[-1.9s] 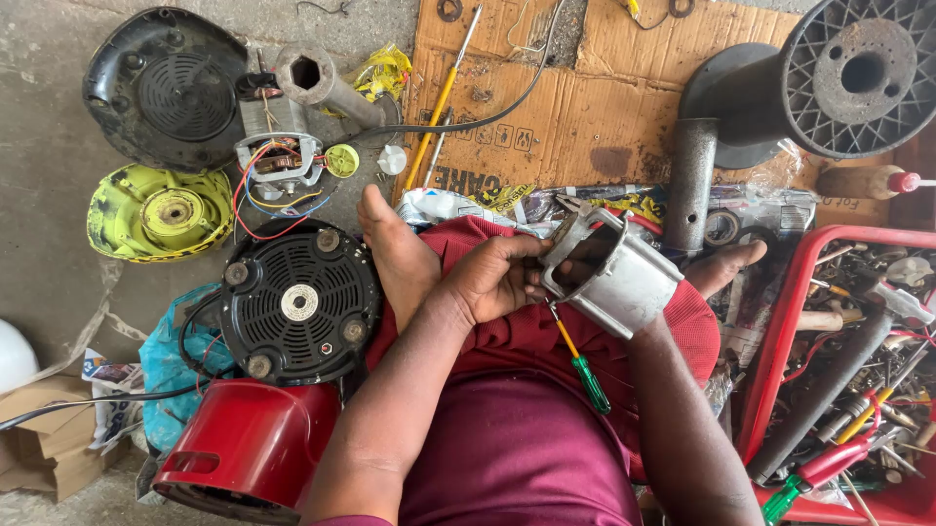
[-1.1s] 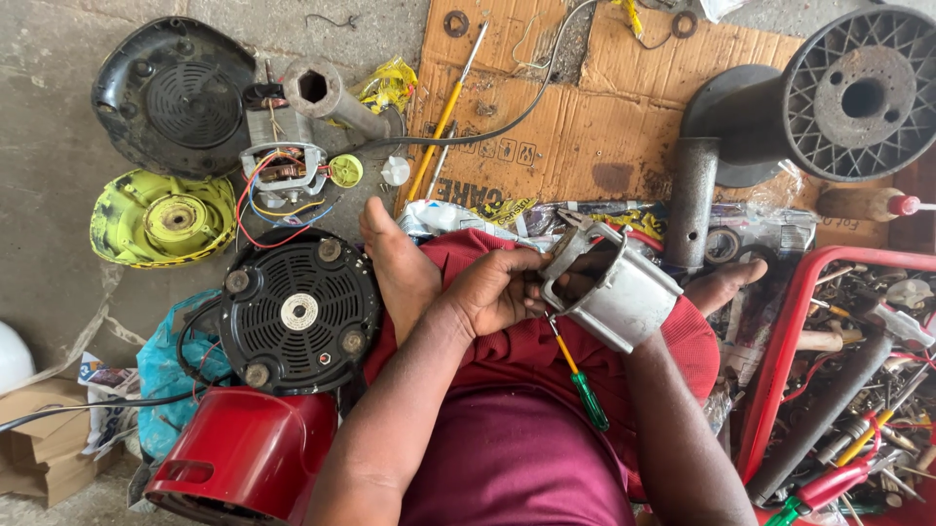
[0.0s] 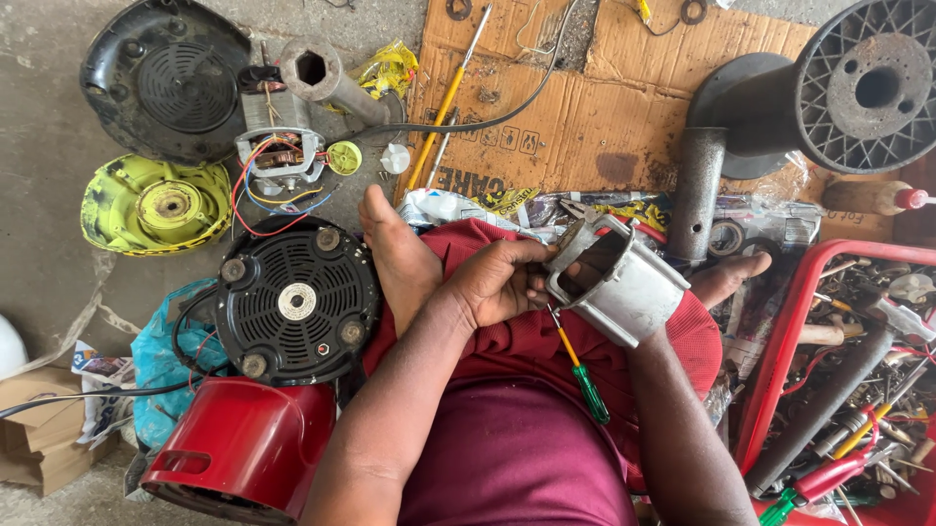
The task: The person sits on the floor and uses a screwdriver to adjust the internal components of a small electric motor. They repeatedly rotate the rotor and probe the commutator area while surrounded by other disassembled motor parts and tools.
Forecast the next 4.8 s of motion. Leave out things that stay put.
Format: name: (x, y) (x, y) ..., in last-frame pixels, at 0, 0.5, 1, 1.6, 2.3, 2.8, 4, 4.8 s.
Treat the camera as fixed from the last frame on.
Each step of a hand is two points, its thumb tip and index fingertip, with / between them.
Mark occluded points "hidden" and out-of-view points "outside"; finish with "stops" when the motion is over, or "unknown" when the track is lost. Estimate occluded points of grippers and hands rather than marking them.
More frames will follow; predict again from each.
silver metal motor housing: (619, 281) (619, 280) (616, 277) (617, 275) (616, 276) (617, 274) (628, 284) (593, 199)
left hand: (548, 249)/(559, 255) (548, 249)/(558, 256) (545, 249)/(555, 252) (547, 247)/(556, 255) (546, 249)/(557, 254) (547, 249)/(562, 253) (562, 254)/(568, 262) (511, 192)/(527, 191)
right hand: (571, 272)/(571, 252) (574, 268)/(577, 250) (575, 268)/(578, 253) (570, 270)/(573, 256) (570, 286)/(570, 273) (573, 274)/(575, 259) (679, 305)/(669, 291) (615, 141)/(621, 134)

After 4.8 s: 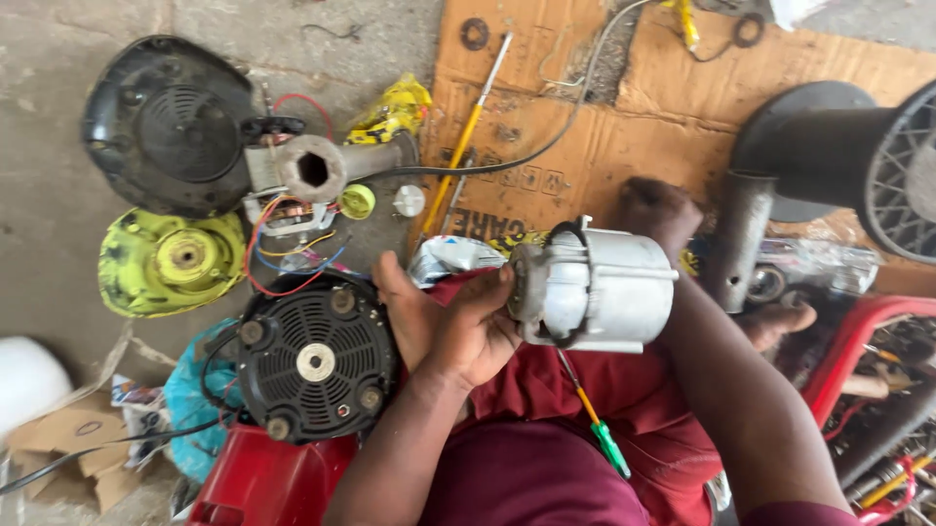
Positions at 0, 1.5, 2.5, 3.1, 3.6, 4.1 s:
silver metal motor housing: (594, 288) (534, 313) (596, 355) stops
left hand: (504, 276)/(522, 273) (459, 275)/(521, 277) (525, 307)/(561, 341) stops
right hand: (628, 190)/(635, 182) (710, 331)/(708, 326) (559, 336)/(568, 310) (593, 312)/(572, 302) (578, 316)/(568, 306) (570, 316)/(566, 305)

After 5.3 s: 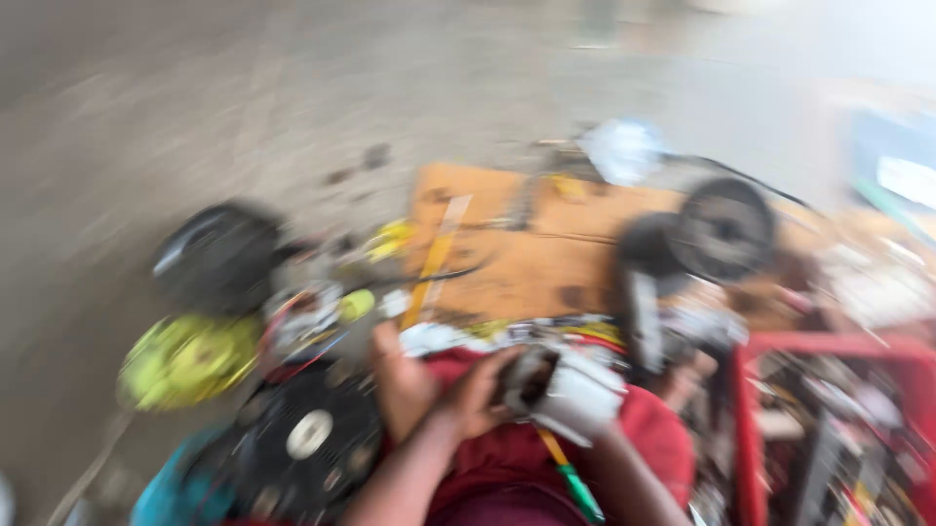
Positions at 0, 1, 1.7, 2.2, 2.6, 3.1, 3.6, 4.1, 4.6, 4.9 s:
silver metal motor housing: (565, 392) (538, 404) (538, 404) (527, 404) stops
left hand: (513, 351)/(541, 361) (502, 361)/(529, 368) (501, 363)/(527, 377) (494, 357)/(517, 373) (492, 358)/(510, 371) (494, 358)/(511, 373) (494, 357)/(513, 376) (494, 353)/(508, 366) stops
right hand: (526, 395)/(513, 385) (556, 427)/(556, 389) (545, 380)/(520, 374) (534, 373)/(517, 370) (535, 375)/(515, 371) (532, 380)/(511, 371) (530, 379)/(508, 371) (532, 380)/(515, 359) (533, 370)/(509, 359) (532, 378)/(515, 366)

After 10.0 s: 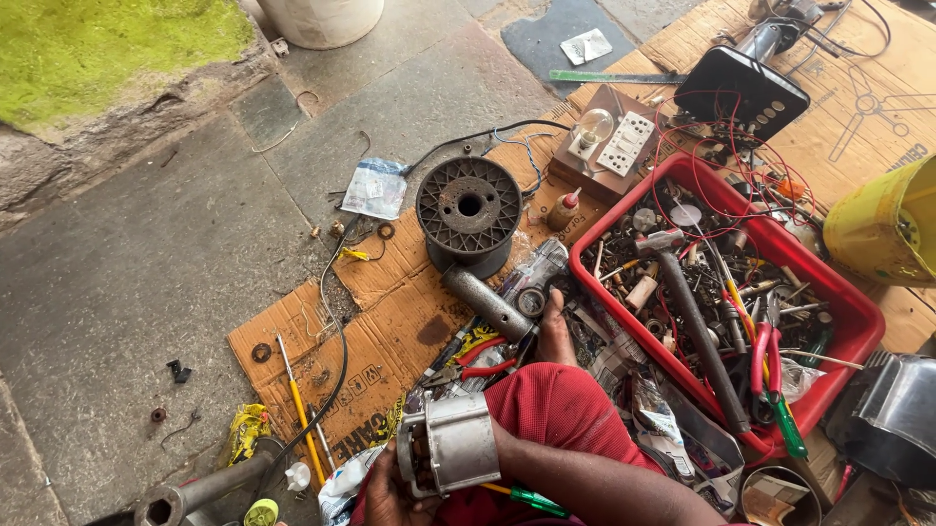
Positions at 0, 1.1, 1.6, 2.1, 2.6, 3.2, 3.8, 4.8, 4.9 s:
silver metal motor housing: (448, 444) (457, 425) (457, 425) (455, 425) (460, 424) (457, 427) (458, 426) (446, 446) (431, 445)
right hand: (448, 412)/(420, 419) (451, 409)/(431, 425) (452, 391)/(428, 411) (457, 382)/(426, 410) (461, 379)/(432, 407) (462, 385)/(433, 407) (454, 391)/(430, 410) (443, 432)/(435, 424) (459, 424)/(447, 418)

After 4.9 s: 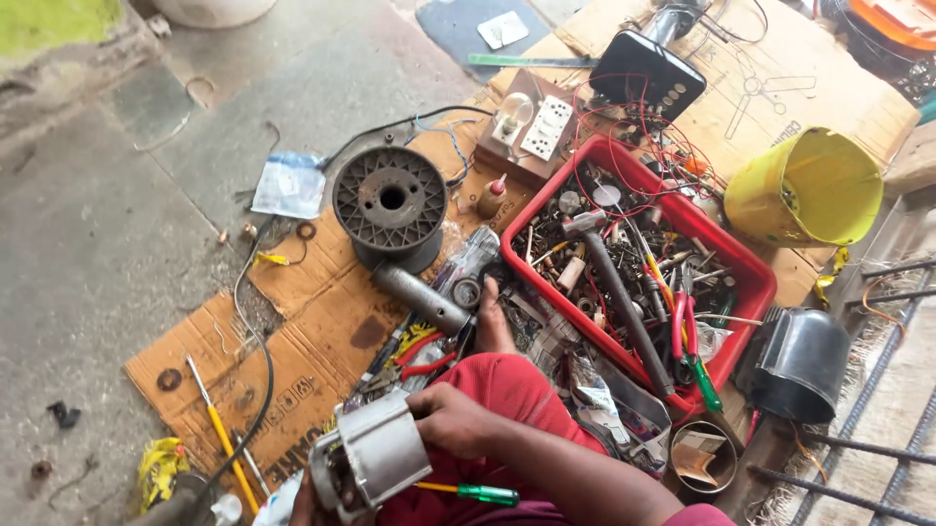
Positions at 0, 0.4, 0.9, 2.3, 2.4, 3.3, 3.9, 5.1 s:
silver metal motor housing: (370, 456) (309, 430) (293, 411) (316, 435) (322, 436) (328, 427) (320, 421) (322, 421)
green-handled screwdriver with yellow shaft: (458, 489) (458, 489) (458, 489) (435, 453) (429, 462) (421, 447) (429, 425) (420, 423)
left hand: (301, 468)/(342, 448) (258, 457)/(278, 442) (280, 437)/(294, 432) (335, 445)/(326, 442) (346, 441)/(339, 442) (363, 431)/(348, 435) (365, 423)/(351, 429) (370, 422)/(354, 426)
right hand: (399, 430)/(386, 425) (469, 366)/(458, 374) (447, 469)/(438, 459) (436, 465)/(430, 455) (437, 468)/(429, 464) (429, 455)/(420, 440) (427, 441)/(422, 421) (418, 435)/(415, 421)

